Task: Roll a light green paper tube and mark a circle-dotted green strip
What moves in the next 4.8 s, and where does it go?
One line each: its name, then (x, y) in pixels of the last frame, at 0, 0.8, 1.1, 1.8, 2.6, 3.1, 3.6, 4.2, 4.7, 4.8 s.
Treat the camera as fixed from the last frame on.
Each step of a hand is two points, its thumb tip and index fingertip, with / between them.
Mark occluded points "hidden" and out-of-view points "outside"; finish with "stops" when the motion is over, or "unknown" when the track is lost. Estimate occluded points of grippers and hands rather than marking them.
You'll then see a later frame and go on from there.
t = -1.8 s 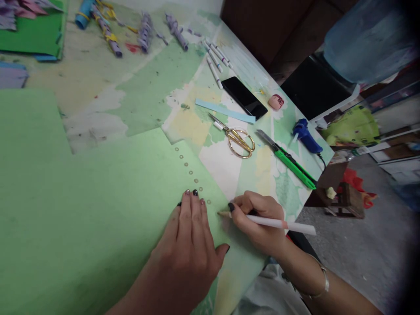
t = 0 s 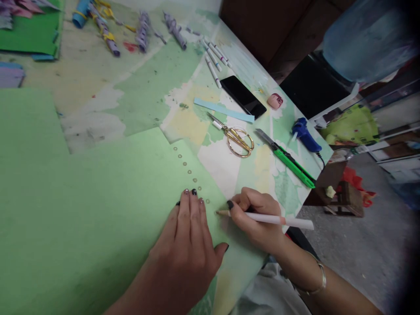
white pen with pink band: (266, 219) (265, 222) (267, 223) (268, 223) (286, 204) (310, 218) (367, 112) (286, 107) (286, 98) (287, 97)
circle-dotted green paper strip: (197, 177) (197, 177) (197, 177) (197, 177) (200, 177) (203, 189) stops
left hand: (221, 240)/(206, 203) (221, 241)/(205, 203) (222, 238)/(205, 203) (222, 239)/(205, 203) (229, 257)/(218, 218) unknown
right hand: (230, 206)/(250, 219) (229, 211)/(246, 223) (231, 209)/(251, 222) (230, 209)/(250, 222) (260, 184)/(261, 199) (289, 196)/(273, 214) (348, 107)/(344, 87) (275, 106)/(269, 94) (276, 96)/(265, 93) (278, 94)/(265, 94)

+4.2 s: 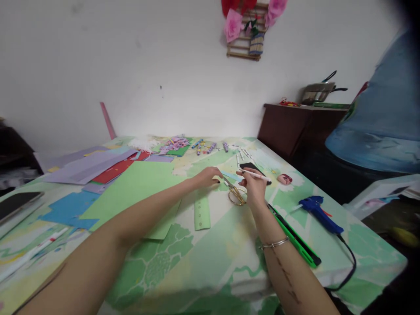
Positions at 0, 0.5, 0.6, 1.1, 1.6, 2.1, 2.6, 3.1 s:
white pen with pink band: (254, 175) (256, 171) (256, 171) (250, 173) (244, 174) (237, 176) (227, 177) (234, 167)
left hand: (218, 181)/(224, 180) (227, 185)/(231, 187) (226, 186)/(231, 187) (223, 178)/(223, 174) (219, 179)/(222, 174) (222, 173)/(224, 174) (218, 162)/(229, 174) (230, 165)/(231, 173)
right hand: (244, 173)/(244, 169) (245, 169)/(245, 169) (246, 169)/(244, 169) (241, 170)/(238, 172) (235, 172)/(233, 176) (228, 177)/(226, 177) (220, 179)/(218, 181) (231, 174)/(227, 181)

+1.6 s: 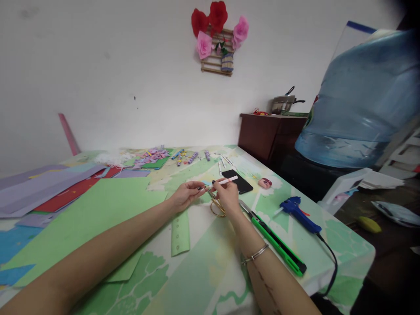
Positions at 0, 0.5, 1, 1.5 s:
white pen with pink band: (224, 182) (217, 185) (206, 188) (212, 176)
left hand: (200, 190)/(202, 185) (202, 183)/(204, 184) (197, 171)/(208, 184) (209, 174)/(211, 183)
right hand: (215, 182)/(213, 185) (208, 187)/(206, 187) (200, 190)/(198, 193) (211, 183)/(208, 192)

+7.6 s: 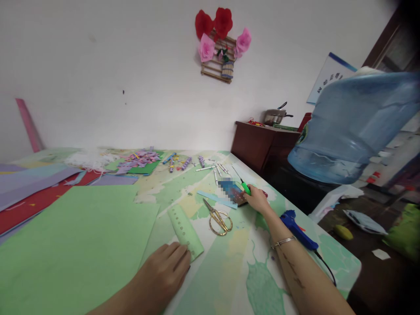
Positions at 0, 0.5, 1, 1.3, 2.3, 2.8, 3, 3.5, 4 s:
circle-dotted green paper strip: (186, 231) (186, 231) (177, 219) stops
green utility knife: (246, 187) (253, 184) (191, 244) (185, 251) (178, 249) (178, 251) (179, 251) (180, 249) (188, 239)
left hand: (182, 264)/(192, 259) (182, 265)/(194, 255) (184, 239)/(187, 238) (194, 251)/(193, 259) (185, 272)/(191, 253) (182, 280)/(191, 258) (180, 283)/(188, 265) (190, 264)/(193, 256) (192, 254)/(191, 253)
right hand: (245, 194)/(244, 191) (247, 186)/(246, 185) (192, 217)/(191, 222) (195, 219)/(189, 221) (174, 261)/(179, 221) (173, 269)/(179, 219) (172, 271)/(177, 220) (177, 247)/(179, 225) (188, 224)/(189, 220)

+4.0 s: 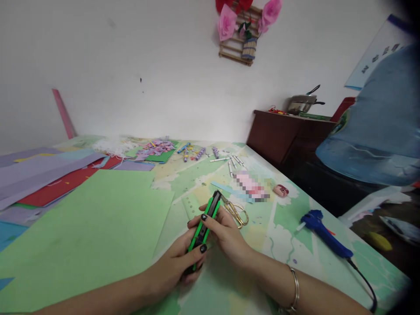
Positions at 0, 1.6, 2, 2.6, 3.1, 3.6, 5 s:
green utility knife: (203, 229) (215, 223) (214, 223) (220, 226) (228, 226) (221, 235) (211, 225)
right hand: (204, 214)/(204, 210) (215, 208)/(217, 205) (215, 209)/(216, 205) (217, 203)/(220, 200) (220, 207)/(221, 201) (208, 225)/(205, 217) (209, 230)/(200, 214)

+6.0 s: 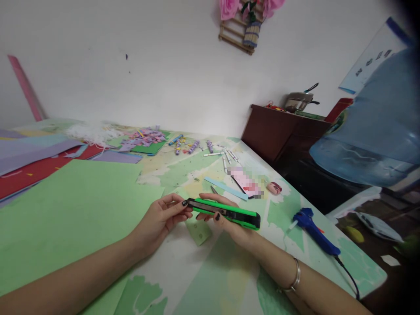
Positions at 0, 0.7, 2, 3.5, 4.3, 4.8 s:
circle-dotted green paper strip: (198, 227) (192, 212) (189, 208) (220, 255) (220, 255) (216, 241)
green utility knife: (222, 213) (226, 219) (217, 223) (217, 217) (222, 218) (231, 197)
left hand: (188, 203)/(184, 204) (204, 255)/(209, 256) (189, 236)/(197, 230) unknown
right hand: (214, 216)/(204, 196) (230, 219)/(222, 214) (206, 234)/(205, 217) (208, 220)/(207, 206) (211, 217)/(207, 203) (227, 193)/(212, 188)

